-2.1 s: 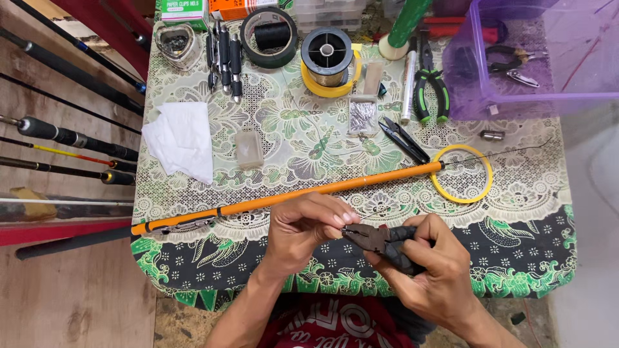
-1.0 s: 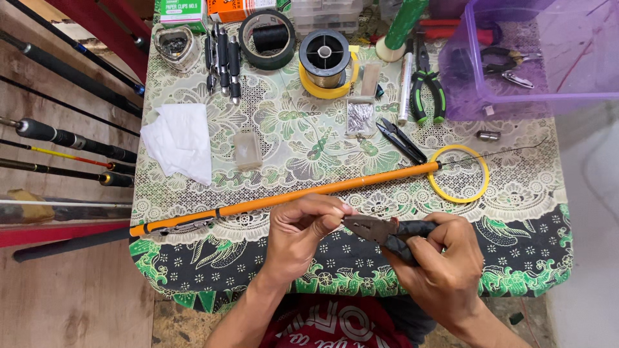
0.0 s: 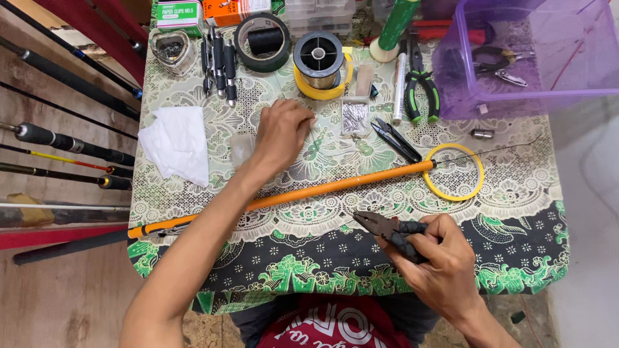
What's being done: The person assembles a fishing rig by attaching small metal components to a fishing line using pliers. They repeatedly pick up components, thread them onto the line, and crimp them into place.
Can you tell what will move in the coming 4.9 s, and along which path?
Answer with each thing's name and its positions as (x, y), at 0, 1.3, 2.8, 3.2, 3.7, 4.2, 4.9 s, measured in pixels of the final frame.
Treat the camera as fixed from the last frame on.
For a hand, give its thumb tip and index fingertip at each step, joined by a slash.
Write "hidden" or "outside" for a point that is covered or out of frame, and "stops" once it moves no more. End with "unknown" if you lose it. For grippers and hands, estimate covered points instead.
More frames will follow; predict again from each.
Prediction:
rusty pliers with black handles: (397, 233) (393, 232) (407, 226) stops
thin piece of fishing line: hidden hidden (327, 213) (323, 198) (318, 180) (328, 133) (333, 126)
left hand: (313, 122)/(313, 119) (324, 153)/(325, 141) (319, 225)/(325, 219) (319, 212)/(326, 213) (308, 184)/(324, 188) (322, 137)/(328, 146) (322, 139)/(333, 132)
right hand: (383, 242)/(412, 252) (385, 249)/(413, 246) (362, 124)/(365, 120) (347, 115)/(355, 120) (357, 114)/(357, 116) (364, 106)/(362, 108) (362, 117)/(358, 114)

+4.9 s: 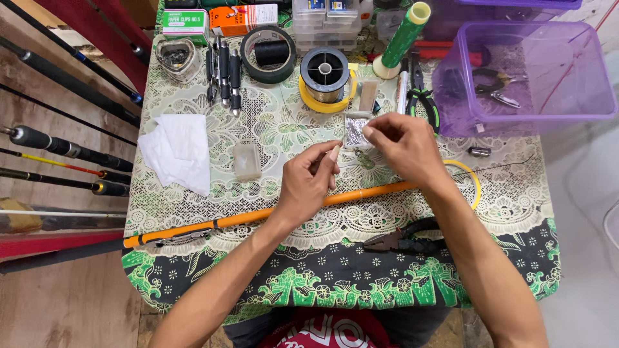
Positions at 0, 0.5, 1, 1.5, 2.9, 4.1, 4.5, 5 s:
thin piece of fishing line: (341, 142) (353, 155) (357, 160) (362, 163) (359, 163) (363, 168) (363, 171) (365, 174)
tiny metal crimp sleeve: (364, 130) (365, 153) (361, 159) (365, 162) (368, 158) (363, 170) (364, 173) hidden
left hand: (331, 154)/(341, 147) (347, 171)/(353, 156) (349, 178)/(360, 160) (350, 180)/(368, 162) (350, 176)/(359, 164) (353, 181)/(372, 164) (352, 181)/(369, 164) (355, 187)/(368, 176)
right hand: (369, 134)/(365, 130) (371, 155)/(366, 152) (366, 162)/(361, 162) (367, 165)/(362, 164) (378, 156)/(371, 167) (363, 174)/(360, 165) (369, 172)/(362, 172) (371, 175)/(366, 180)

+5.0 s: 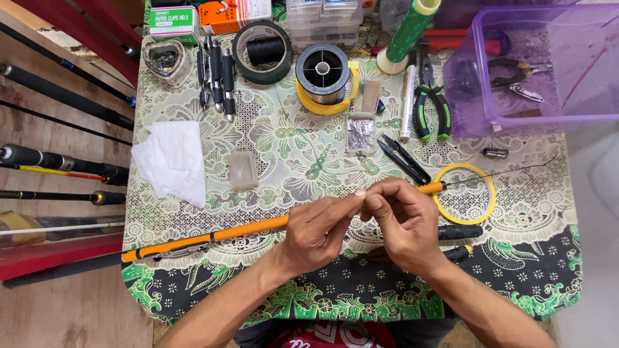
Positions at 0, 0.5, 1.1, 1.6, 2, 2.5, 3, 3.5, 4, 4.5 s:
rusty pliers with black handles: (426, 248) (426, 248) (426, 248) (418, 269) (428, 292) (412, 299) (408, 297) (408, 291) (416, 292) (411, 310)
thin piece of fishing line: (364, 194) (358, 200) (366, 206) (328, 238) (344, 266) (348, 280) (350, 278) (351, 274) (354, 278) (354, 292)
left hand: (352, 209)/(365, 199) (351, 210)/(358, 201) (359, 224)/(362, 210) (326, 257)/(324, 243) (339, 283)/(339, 277) (341, 288)/(342, 285) (342, 284)/(342, 282) (331, 276)/(342, 279) (346, 278)/(351, 279) (345, 290)/(350, 295)
right hand: (370, 195)/(365, 199) (388, 193)/(380, 194) (417, 277)/(420, 233) (414, 278)/(419, 246) (417, 309)/(441, 272) (401, 311)/(451, 317) (397, 312)/(441, 314) (416, 291)/(449, 309) (442, 286)/(469, 319) (399, 327)/(428, 336)

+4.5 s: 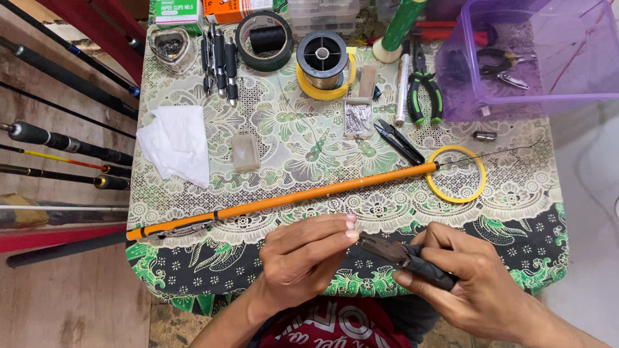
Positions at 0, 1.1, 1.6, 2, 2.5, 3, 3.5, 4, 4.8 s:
rusty pliers with black handles: (408, 258) (412, 253) (410, 261) (412, 263) (421, 260) (419, 248) (406, 238) (406, 239) (388, 245)
small translucent plastic case: (245, 153) (245, 153) (245, 153) (245, 153) (245, 153) (245, 153) (245, 153) (245, 153) (293, 210)
thin piece of fishing line: (357, 236) (354, 236) (360, 237) (365, 239) (372, 235) (369, 230) (361, 222) (341, 237) (328, 247)
left hand: (348, 237)/(354, 236) (348, 236)/(351, 236) (351, 240)/(356, 240) (357, 243)/(363, 243) (367, 231)/(370, 226) (361, 220)/(367, 209) (361, 222)/(358, 206) (269, 144)/(234, 120) (304, 192)/(318, 187)
right hand: (398, 278)/(424, 286) (400, 273)/(438, 276) (395, 277)/(426, 285) (393, 280)/(431, 279) (427, 267)/(408, 256) (423, 255)/(408, 244) (406, 238)/(395, 243) (404, 239)/(397, 245) (380, 247)/(381, 250)

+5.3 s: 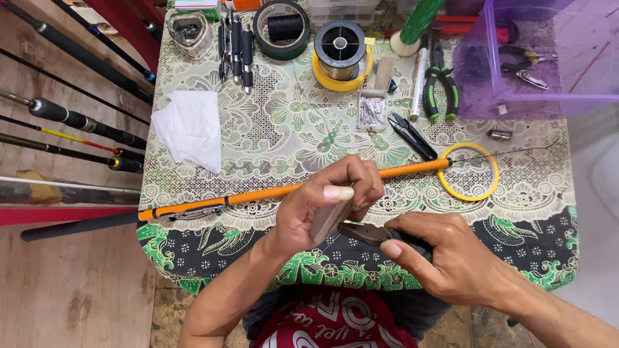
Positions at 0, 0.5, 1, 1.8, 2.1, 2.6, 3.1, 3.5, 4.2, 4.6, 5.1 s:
rusty pliers with black handles: (393, 240) (405, 227) (402, 210) (405, 153) (395, 157) (387, 168) (395, 161) stops
small translucent plastic case: (330, 217) (375, 186) (315, 162) (259, 140) stops
thin piece of fishing line: (341, 233) (344, 231) (346, 229) (361, 125) (357, 126) (350, 139) (353, 140) (353, 138) (351, 148) stops
left hand: (344, 195)/(355, 202) (377, 181)/(376, 183) (324, 137)/(319, 127) (370, 133)/(362, 106) (355, 132)/(357, 116) (350, 131)/(352, 126) (348, 140)/(349, 137) (349, 138)/(351, 136) (348, 154)/(348, 143) (349, 151)/(348, 143) (348, 146)/(348, 141)
right hand: (387, 245)/(387, 241) (386, 229)/(395, 233) (396, 215)/(398, 210) (383, 163)/(422, 186) (376, 168)/(410, 190) (368, 186)/(397, 198) (377, 165)/(409, 181) (382, 162)/(410, 180) (373, 177)/(402, 188) (372, 176)/(403, 189) (375, 169)/(409, 186)

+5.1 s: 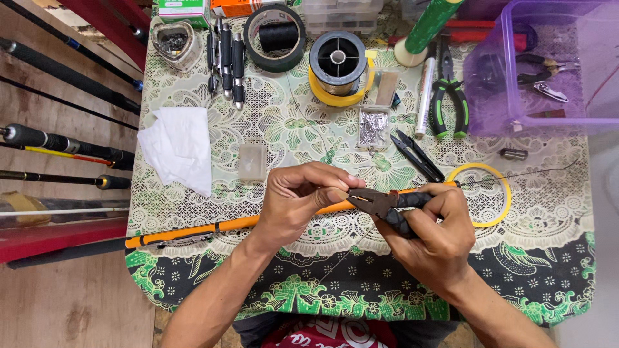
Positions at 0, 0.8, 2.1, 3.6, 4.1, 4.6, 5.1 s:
rusty pliers with black handles: (393, 207) (414, 178) (420, 176) (413, 237) stops
thin piece of fishing line: (347, 194) (328, 142) hidden hidden hidden hidden hidden
thin piece of fishing line: hidden hidden hidden (351, 233) (361, 152) (366, 171) (357, 165)
left hand: (342, 195)/(342, 189) (324, 144)/(327, 143) (343, 156)/(345, 140) (338, 250)/(353, 233) (352, 165)/(363, 158) (359, 183)/(370, 174) (350, 174)/(358, 163)
right hand: (374, 208)/(412, 230) (405, 187)/(430, 207) (410, 188)/(428, 197) (391, 158)/(390, 149) (370, 129)/(367, 117) (369, 131)/(364, 116) (383, 125)/(387, 110)

